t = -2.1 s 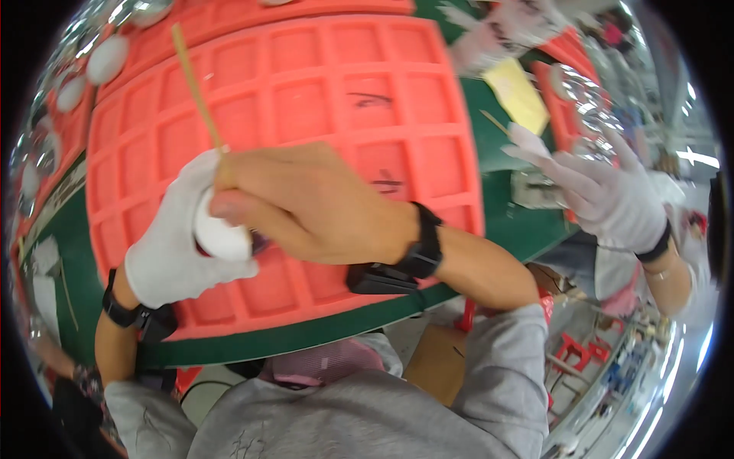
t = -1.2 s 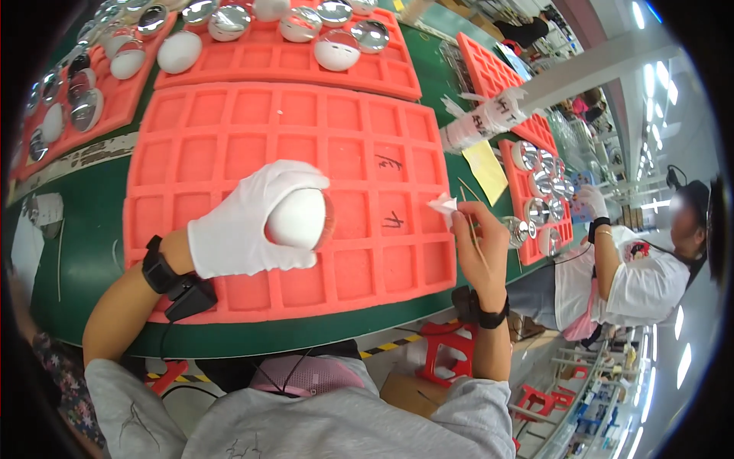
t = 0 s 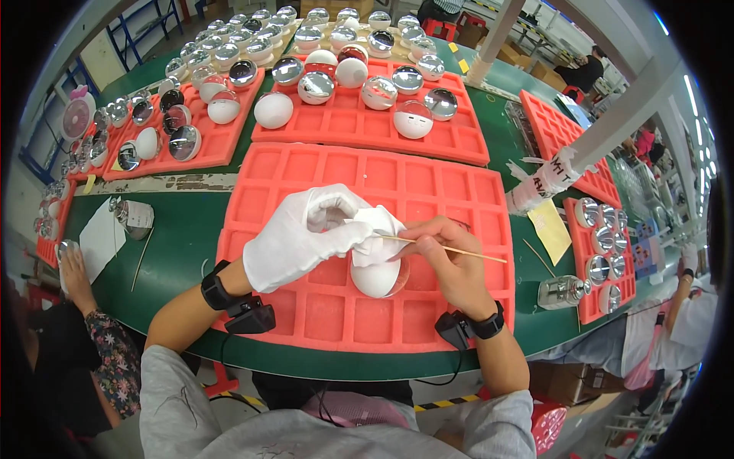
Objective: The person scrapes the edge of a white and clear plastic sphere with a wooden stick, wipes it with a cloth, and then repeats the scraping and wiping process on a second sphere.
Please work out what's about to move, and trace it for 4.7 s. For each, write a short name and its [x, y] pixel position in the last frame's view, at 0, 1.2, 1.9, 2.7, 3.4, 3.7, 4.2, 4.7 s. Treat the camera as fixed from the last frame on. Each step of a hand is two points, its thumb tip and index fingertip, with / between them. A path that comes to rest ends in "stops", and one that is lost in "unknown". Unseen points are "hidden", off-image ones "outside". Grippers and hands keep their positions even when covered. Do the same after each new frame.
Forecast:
thin wooden stick: [445, 249] [459, 225] hidden hidden hidden hidden hidden [477, 206]
small white cloth: [376, 235] [395, 228] [410, 259] [580, 307] [579, 304] [579, 307] [517, 292] [404, 262]
left hand: [359, 230]/[363, 226] [382, 244]/[368, 230] [394, 249]/[391, 237] [368, 300]/[393, 246] [369, 305]/[397, 249] [371, 305]/[400, 248] [383, 302]/[399, 246] [380, 303]/[399, 253]
right hand: [422, 239]/[403, 237] [477, 217]/[474, 209] [440, 252]/[448, 214] [588, 299]/[588, 290] [589, 298]/[589, 295] [589, 295]/[591, 295] [590, 287]/[592, 285] [418, 261]/[413, 253]

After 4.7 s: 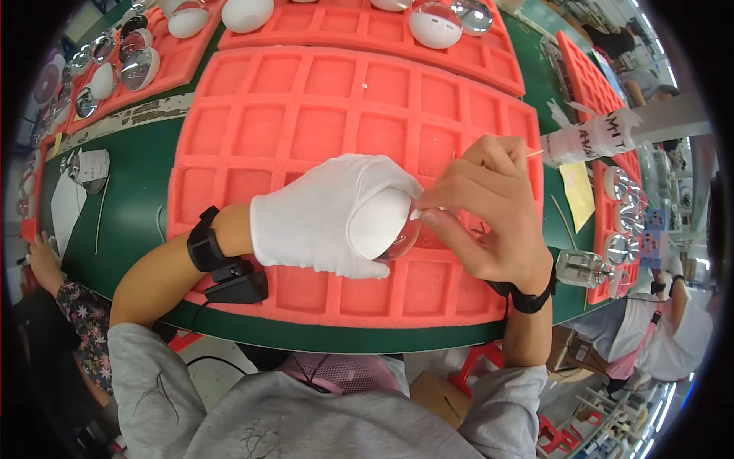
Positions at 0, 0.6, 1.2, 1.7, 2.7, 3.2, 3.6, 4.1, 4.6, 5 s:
thin wooden stick: [531, 155] [531, 142] [520, 137] [515, 137] [510, 138] [514, 141] [511, 148] [518, 143] [522, 138] [527, 144]
small white cloth: [417, 215] [441, 220] [438, 232] [436, 236] [437, 237] [443, 230] [435, 245] [445, 231] [449, 221] [451, 225]
left hand: [380, 264]/[410, 198] [370, 275]/[411, 189] [368, 276]/[412, 205] [369, 278]/[413, 200] [367, 279]/[413, 204] [364, 272]/[417, 204] stops
right hand: [437, 215]/[432, 205] [433, 230]/[428, 211] [430, 234]/[427, 220] [430, 237]/[426, 221] [426, 237]/[427, 224] [429, 234]/[428, 223] [426, 236]/[421, 228] [433, 230]/[430, 220] [431, 238]/[425, 230] [429, 239]/[425, 232]

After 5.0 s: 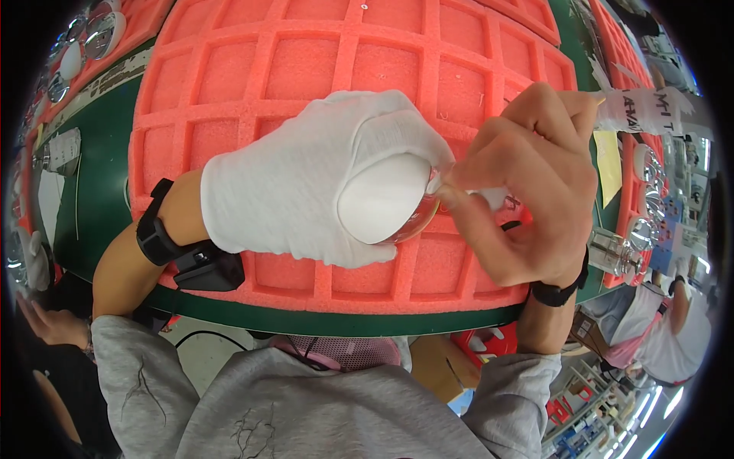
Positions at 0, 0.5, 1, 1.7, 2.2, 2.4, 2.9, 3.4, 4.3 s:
white and clear plastic sphere: [388, 200] [392, 202] [401, 207] [394, 191] [364, 179] [364, 179] [364, 179] [364, 179] [396, 189]
thin wooden stick: [600, 102] [604, 105] [569, 101] [515, 101] [526, 100] [531, 103] hidden hidden hidden
small white cloth: [487, 197] [485, 210] [461, 202] [463, 195] [455, 196] [441, 189] [432, 181] [434, 204] [448, 204]
left hand: [369, 246]/[436, 165] [374, 243]/[439, 167] [392, 223]/[432, 160] [395, 229]/[438, 153] [399, 208]/[405, 182] [408, 206]/[408, 176] [411, 214]/[410, 162] [392, 222]/[405, 198] [395, 241]/[443, 135]
right hand: [454, 212]/[452, 206] [461, 199]/[468, 191] [457, 188]/[463, 175] [465, 189]/[464, 169] [455, 198]/[461, 171] [448, 200]/[448, 175] [461, 198]/[454, 176] [460, 204]/[463, 191] [474, 187]/[471, 175]

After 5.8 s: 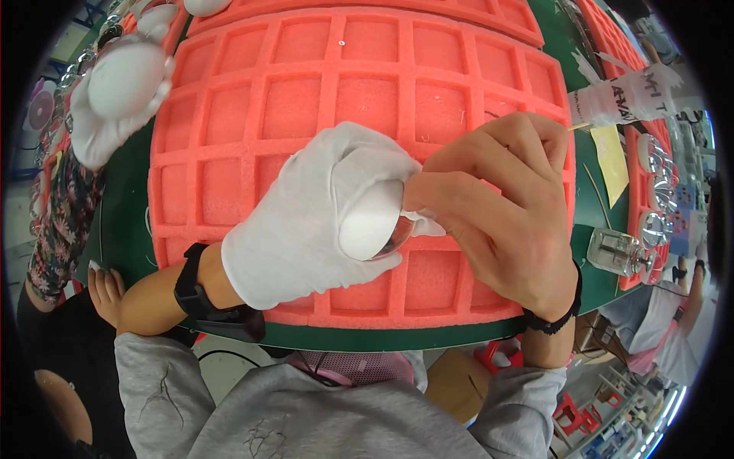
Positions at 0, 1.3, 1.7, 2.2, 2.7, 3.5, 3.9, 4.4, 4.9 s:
thin wooden stick: [579, 126] hidden [602, 165] [574, 170] [588, 189] [596, 185] [595, 191] [596, 188] [600, 192]
small white cloth: [423, 223] [413, 233] [405, 245] [420, 233] [416, 232] [419, 222] [415, 234] [415, 222] [422, 222]
left hand: [382, 248]/[412, 174] [380, 232]/[418, 180] [380, 234]/[418, 180] [372, 231]/[395, 163] [364, 225]/[390, 160] [372, 231]/[392, 157] [373, 228]/[390, 156] [369, 229]/[388, 157] [370, 226]/[394, 160]
right hand: [436, 215]/[426, 198] [430, 256]/[420, 215] [431, 254]/[429, 218] [443, 211]/[439, 196] [451, 232]/[437, 196] [450, 259]/[437, 213] [462, 264]/[449, 217] [435, 230]/[426, 185] [445, 227]/[440, 186]

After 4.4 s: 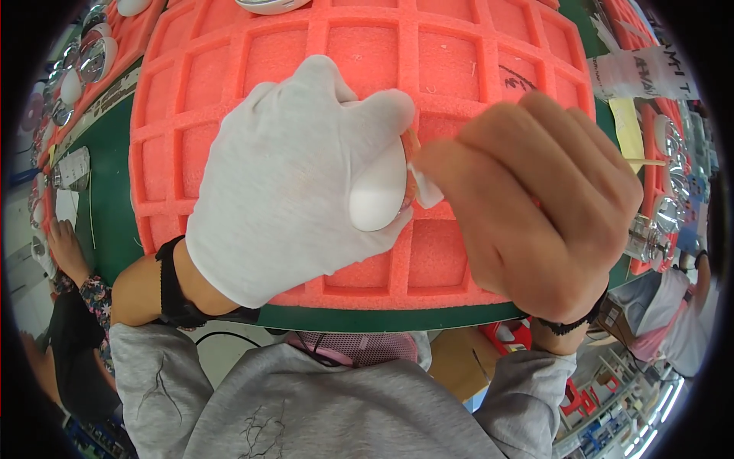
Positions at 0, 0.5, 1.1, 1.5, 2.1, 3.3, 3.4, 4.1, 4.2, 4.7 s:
white and clear plastic sphere: [381, 186] [392, 186] [395, 183] [395, 183] [394, 183] [386, 194] [385, 194] [383, 170] [387, 172] [396, 180]
thin wooden stick: [645, 162] [647, 168] [657, 159] [656, 154] [648, 155] [633, 136] [630, 134] [639, 149] [644, 152] [637, 138]
small white cloth: [425, 187] [434, 187] [426, 178] [421, 194] [424, 203] [431, 204] [430, 205] [430, 191] [434, 177] [438, 167]
left hand: [370, 196]/[390, 111] [371, 192]/[398, 114] [377, 189]/[403, 114] [380, 190]/[402, 116] [368, 187]/[392, 115] [367, 195]/[415, 127] [365, 195]/[414, 130] [364, 191]/[398, 105] [366, 188]/[398, 105] [370, 184]/[405, 110]
right hand: [449, 197]/[440, 140] [461, 194]/[457, 143] [453, 242]/[447, 153] [452, 248]/[442, 160] [452, 179]/[441, 125] [475, 181]/[462, 166] [472, 183]/[457, 167] [456, 163]/[450, 142] [454, 155]/[445, 134] [455, 128]/[453, 111]

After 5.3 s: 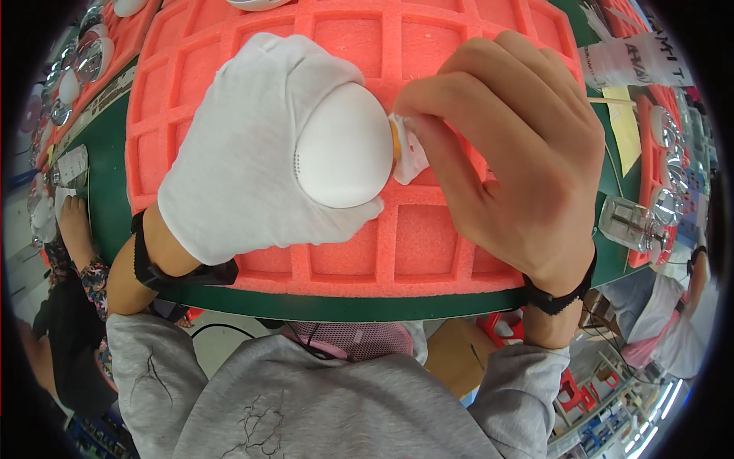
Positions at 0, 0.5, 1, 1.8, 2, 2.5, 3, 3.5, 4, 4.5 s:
white and clear plastic sphere: [345, 147] [344, 161] [333, 170] [349, 166] [349, 164] [348, 160] [345, 164] [344, 164] [350, 153] [336, 155]
thin wooden stick: [610, 101] [597, 97] [592, 97] [639, 92] [654, 92] [646, 96] [588, 72] [532, 60] [485, 56] [485, 56]
small white cloth: [407, 151] [409, 174] [410, 181] [406, 173] [402, 179] [389, 199] [428, 122] [430, 103] [480, 73] [646, 112]
left hand: [335, 183]/[368, 82] [337, 188]/[374, 97] [337, 194]/[384, 106] [350, 217]/[400, 121] [350, 212]/[401, 125] [347, 213]/[394, 119] [344, 209]/[417, 116] [354, 221]/[449, 102] [355, 210]/[423, 79] [343, 229]/[394, 124]
right hand: [459, 122]/[454, 102] [467, 153]/[465, 136] [425, 149]/[416, 132] [433, 170]/[413, 151] [433, 175]/[411, 155] [411, 149]/[404, 134] [462, 89]/[464, 82] [484, 70]/[486, 49] [515, 56]/[499, 52] [668, 139]/[637, 101]

